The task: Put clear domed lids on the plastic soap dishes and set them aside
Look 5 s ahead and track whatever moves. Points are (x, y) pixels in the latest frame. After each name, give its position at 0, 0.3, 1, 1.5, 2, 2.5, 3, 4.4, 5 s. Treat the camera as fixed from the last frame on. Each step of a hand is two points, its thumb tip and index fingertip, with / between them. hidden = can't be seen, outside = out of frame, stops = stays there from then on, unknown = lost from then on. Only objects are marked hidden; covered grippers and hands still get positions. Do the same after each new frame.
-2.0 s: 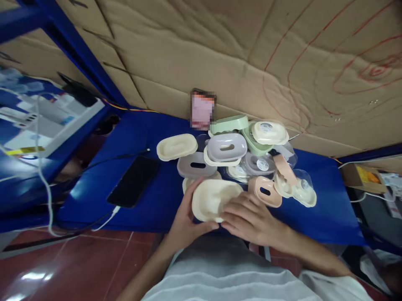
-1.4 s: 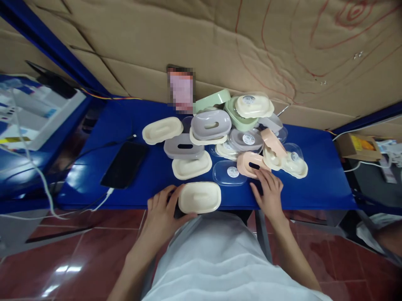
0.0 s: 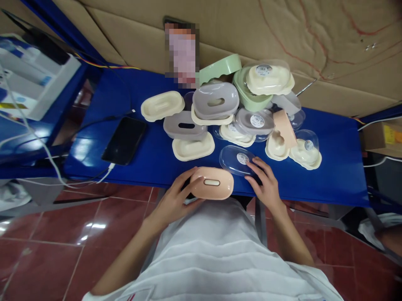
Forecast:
pink slotted soap dish: (212, 183) (226, 175) (229, 174) (256, 172) (344, 159) (352, 151) stops
clear domed lid: (238, 160) (227, 173) (228, 172) (256, 172) (347, 158) (352, 155) stops
cream soap dish base: (193, 147) (193, 147) (193, 147) (193, 147) (216, 164) (217, 163) hidden hidden hidden
gray slotted soap dish: (185, 126) (185, 126) (185, 126) (185, 126) (185, 126) (193, 142) (222, 164) (222, 162) (226, 162)
clear domed lid: hidden hidden hidden hidden hidden hidden (194, 99) (201, 110) (206, 134)
left hand: (201, 196)/(204, 177) (217, 189)/(217, 166) (217, 189)/(220, 167) (212, 181)/(213, 159) (206, 179)/(213, 174) (196, 155)/(196, 149) (215, 180)/(224, 174) (190, 119)/(196, 101) (199, 156)/(198, 137)
right hand: (247, 178)/(246, 162) (235, 191)/(230, 180) (234, 191)/(233, 179) (261, 187)/(272, 174) (327, 166)/(358, 162) (237, 184)/(245, 163) (233, 180)/(228, 170) (234, 178)/(229, 168) (234, 181)/(245, 160)

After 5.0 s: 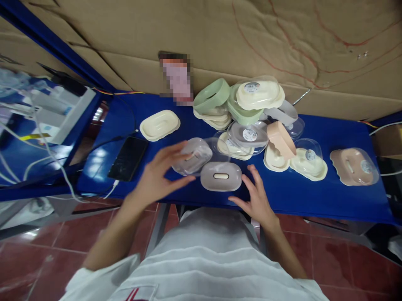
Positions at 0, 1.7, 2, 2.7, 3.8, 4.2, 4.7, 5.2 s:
gray slotted soap dish: (221, 176) (336, 131) (324, 129) stops
clear domed lid: (196, 154) (340, 129) (327, 127) stops
gray slotted soap dish: (190, 158) (195, 160) (202, 169) (182, 144) stops
pink slotted soap dish: (281, 140) (281, 140) (281, 140) (281, 140) (223, 180) (222, 180) stops
clear domed lid: (248, 134) (248, 134) (248, 134) (248, 134) (248, 134) (248, 134) (246, 144) (222, 175)
left hand: (192, 173)/(191, 154) (195, 178)/(201, 169) (200, 186)/(205, 180) (185, 170)/(188, 161) (210, 196)/(216, 187) (210, 194)/(216, 186) (215, 191)/(211, 165) (212, 192)/(213, 168)
right hand: (231, 195)/(239, 175) (332, 139)/(352, 125) (325, 139)/(343, 126) (230, 179)/(226, 166) (234, 195)/(220, 191) (231, 195)/(219, 191) (243, 166)/(247, 146) (233, 195)/(224, 182)

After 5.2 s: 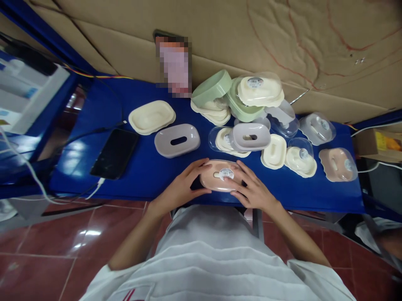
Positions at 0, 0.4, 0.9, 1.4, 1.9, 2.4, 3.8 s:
gray slotted soap dish: (177, 140) (177, 140) (179, 140) (216, 174) (216, 172) (207, 164) (188, 143)
pink slotted soap dish: (221, 176) (221, 176) (365, 144) (357, 142) (347, 138) stops
clear domed lid: (222, 173) (222, 174) (372, 142) (362, 140) (350, 137) stops
gray slotted soap dish: (251, 136) (251, 136) (251, 136) (251, 136) (252, 142) (270, 162) (220, 178)
left hand: (210, 190)/(212, 165) (209, 191)/(210, 168) (178, 160)/(177, 148) (202, 186)/(209, 181) (207, 186)/(212, 181) (191, 172)/(195, 158) (207, 194)/(214, 186)
right hand: (231, 192)/(223, 180) (229, 192)/(222, 181) (352, 151)/(379, 144) unknown

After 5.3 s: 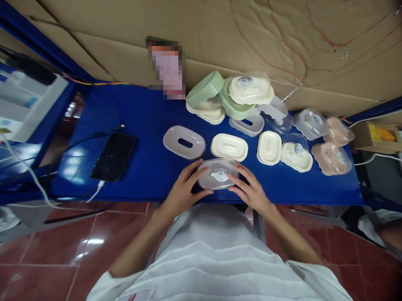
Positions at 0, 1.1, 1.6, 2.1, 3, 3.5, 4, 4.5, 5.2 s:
gray slotted soap dish: (184, 142) (184, 142) (184, 142) (184, 142) (184, 142) (184, 142) (207, 169) (205, 154) (225, 156)
gray slotted soap dish: (217, 176) (220, 180) (285, 149) (341, 127) (323, 119) stops
clear domed lid: (218, 173) (222, 179) (290, 148) (346, 125) (326, 116) stops
cream soap dish base: (229, 147) (229, 147) (229, 147) (229, 147) (229, 147) (229, 147) (234, 144) (233, 158) hidden
left hand: (211, 191)/(210, 167) (211, 194)/(213, 174) (219, 188)/(224, 167) (188, 168)/(192, 158) (189, 168)/(193, 158) (188, 167)/(192, 158) (209, 184)/(217, 176) (202, 172)/(204, 165) (214, 169)/(223, 166)
right hand: (231, 189)/(229, 176) (229, 194)/(227, 176) (282, 169)/(301, 150) (331, 139)/(362, 126) (338, 143)/(348, 136) (342, 142)/(352, 134) (240, 165)/(236, 156) (238, 175)/(234, 166) (233, 174)/(225, 164)

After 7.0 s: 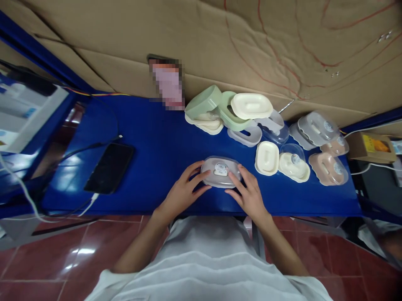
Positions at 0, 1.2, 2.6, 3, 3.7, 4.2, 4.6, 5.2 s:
gray slotted soap dish: (221, 173) (152, 138) stops
clear domed lid: (222, 171) (150, 136) stops
cream soap dish base: (267, 158) (224, 165) hidden hidden hidden hidden hidden hidden
gray slotted soap dish: (245, 134) (245, 134) (218, 163) (207, 159) (196, 161) (204, 165) (204, 167) (200, 167)
clear domed lid: hidden hidden (233, 113) (233, 113) (233, 113) (235, 119) (204, 163) (200, 165)
green slotted soap dish: (233, 116) (233, 116) (233, 116) (228, 134) (239, 151) stops
left hand: (209, 185)/(211, 173) (195, 174)/(210, 166) (210, 176)/(214, 170) (203, 172)/(203, 165) (194, 177)/(195, 168) (197, 179)/(201, 172) (195, 180)/(200, 164) (190, 182)/(193, 168)
right hand: (229, 189)/(229, 173) (257, 175)/(255, 162) (235, 168)/(228, 160) (240, 151)/(232, 139) (241, 146)/(238, 132) (242, 139)/(238, 123) (217, 182)/(208, 168) (212, 183)/(200, 172)

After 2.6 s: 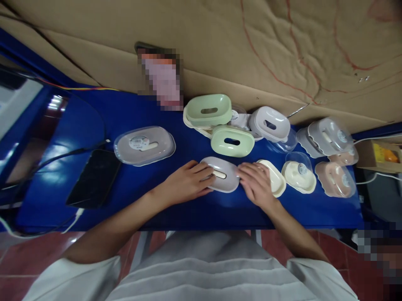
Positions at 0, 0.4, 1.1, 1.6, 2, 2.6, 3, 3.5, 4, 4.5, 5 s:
cream soap dish base: (273, 177) (273, 177) (273, 177) (273, 177) (273, 177) (273, 177) (273, 177) (273, 177) (271, 183) (233, 202) hidden
gray slotted soap dish: (220, 174) (207, 168) (194, 171) (204, 176) (204, 180) (200, 179) (201, 182) (197, 181) (153, 172) stops
clear domed lid: (239, 118) (239, 118) (239, 118) (243, 130) (205, 177) (200, 178) (201, 181) (198, 180) (154, 170) stops
green slotted soap dish: (232, 141) (231, 141) (243, 162) (243, 162) (243, 162) (243, 162) (243, 162) (243, 162) (208, 184) (232, 184) (225, 190)
left hand: (210, 187)/(215, 180) (203, 183)/(203, 176) (192, 189)/(194, 179) (196, 193)/(201, 185) (194, 192)/(200, 177) (188, 194)/(192, 181) (189, 197)/(192, 182) (183, 198)/(187, 185) (197, 200)/(206, 191) (222, 201)/(231, 196) (215, 206)/(223, 198)
right hand: (238, 179)/(231, 171) (244, 159)/(236, 147) (246, 156)/(244, 140) (248, 151)/(245, 133) (218, 196)/(210, 185) (212, 195)/(200, 186) (214, 197)/(203, 188) (210, 202)/(201, 191) (243, 197)/(245, 181) (241, 203)/(255, 185) (232, 211)/(228, 196)

